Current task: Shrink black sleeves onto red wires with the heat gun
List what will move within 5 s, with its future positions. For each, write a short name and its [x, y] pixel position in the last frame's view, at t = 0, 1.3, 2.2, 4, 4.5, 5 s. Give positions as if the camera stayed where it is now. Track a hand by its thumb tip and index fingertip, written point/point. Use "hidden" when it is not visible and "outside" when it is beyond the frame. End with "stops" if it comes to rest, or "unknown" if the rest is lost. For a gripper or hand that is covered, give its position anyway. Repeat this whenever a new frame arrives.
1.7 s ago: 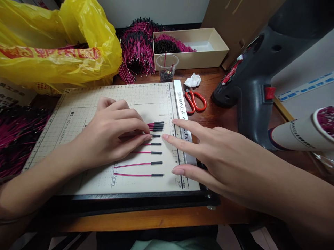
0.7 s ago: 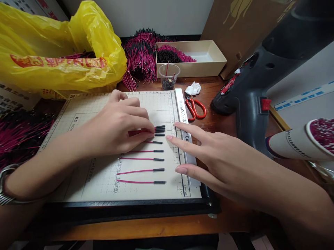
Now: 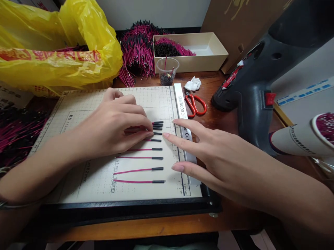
red wire with black sleeve: [153, 133] [152, 132] [144, 132] stops
left hand: [152, 131]/[150, 135] [154, 126]/[150, 129] [152, 126]/[150, 129] [152, 123]/[150, 128] stops
right hand: [173, 165]/[163, 136] [172, 158]/[164, 131] [182, 144]/[186, 137] unknown

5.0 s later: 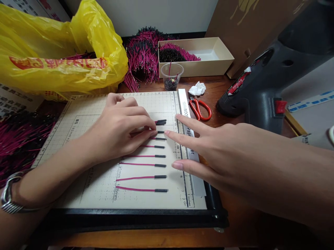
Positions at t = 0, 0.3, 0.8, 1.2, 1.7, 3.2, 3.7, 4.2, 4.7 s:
red wire with black sleeve: [157, 132] [157, 132] [150, 132] stops
left hand: [155, 129]/[152, 133] [155, 129]/[153, 134] [156, 123]/[151, 127] [155, 120]/[152, 124] [155, 121]/[152, 126] [155, 121]/[152, 127] [156, 123]/[152, 128] [156, 123]/[153, 128] [155, 118]/[150, 122]
right hand: [188, 166]/[171, 155] [192, 165]/[171, 159] [196, 153]/[175, 150] [187, 152]/[175, 146] [177, 149]/[165, 122] [183, 152]/[174, 147] [184, 153]/[174, 146] [184, 150]/[173, 141] [183, 145]/[176, 141]

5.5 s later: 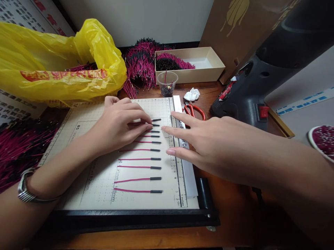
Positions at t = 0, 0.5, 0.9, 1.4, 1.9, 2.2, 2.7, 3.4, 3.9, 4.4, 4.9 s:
left hand: [152, 124]/[149, 127] [152, 124]/[150, 129] [153, 124]/[150, 128] [153, 124]/[150, 129] [152, 124]/[150, 129] [153, 123]/[150, 129] [153, 123]/[150, 129] [151, 124]/[147, 129] [152, 125]/[149, 130] [153, 117]/[151, 119] [154, 119]/[153, 121]
right hand: [170, 149]/[166, 132] [175, 147]/[171, 144] [172, 150]/[171, 143] [169, 150]/[167, 137] [173, 152]/[170, 147] [174, 152]/[170, 148] [174, 153]/[168, 143] [174, 153]/[166, 141] [169, 151]/[166, 132] [164, 144]/[163, 119] [164, 143]/[162, 120]

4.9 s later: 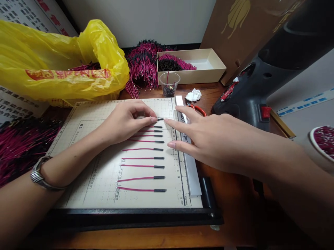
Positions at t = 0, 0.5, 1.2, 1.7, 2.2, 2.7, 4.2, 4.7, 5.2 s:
black heat gun: [259, 86] [259, 86] [259, 86] [259, 86] [259, 86] [259, 86] [259, 86] [289, 56] [292, 54]
red wire with black sleeve: [157, 119] [156, 121] [157, 120] [156, 121] [155, 122] [154, 122] [143, 125] stops
left hand: [157, 119]/[156, 121] [156, 119]/[156, 121] [156, 118]/[156, 122] [156, 119]/[155, 122] [155, 121]/[154, 124] [155, 120]/[153, 122] [151, 123]/[150, 126] [145, 114]/[144, 117] [145, 115]/[143, 118]
right hand: [168, 142]/[164, 120] [168, 142]/[163, 121] [168, 143]/[164, 121] [168, 142]/[162, 120] [168, 143]/[162, 121] [171, 146]/[164, 123] [229, 136]/[237, 94] [236, 131]/[257, 103] [241, 119]/[267, 91]

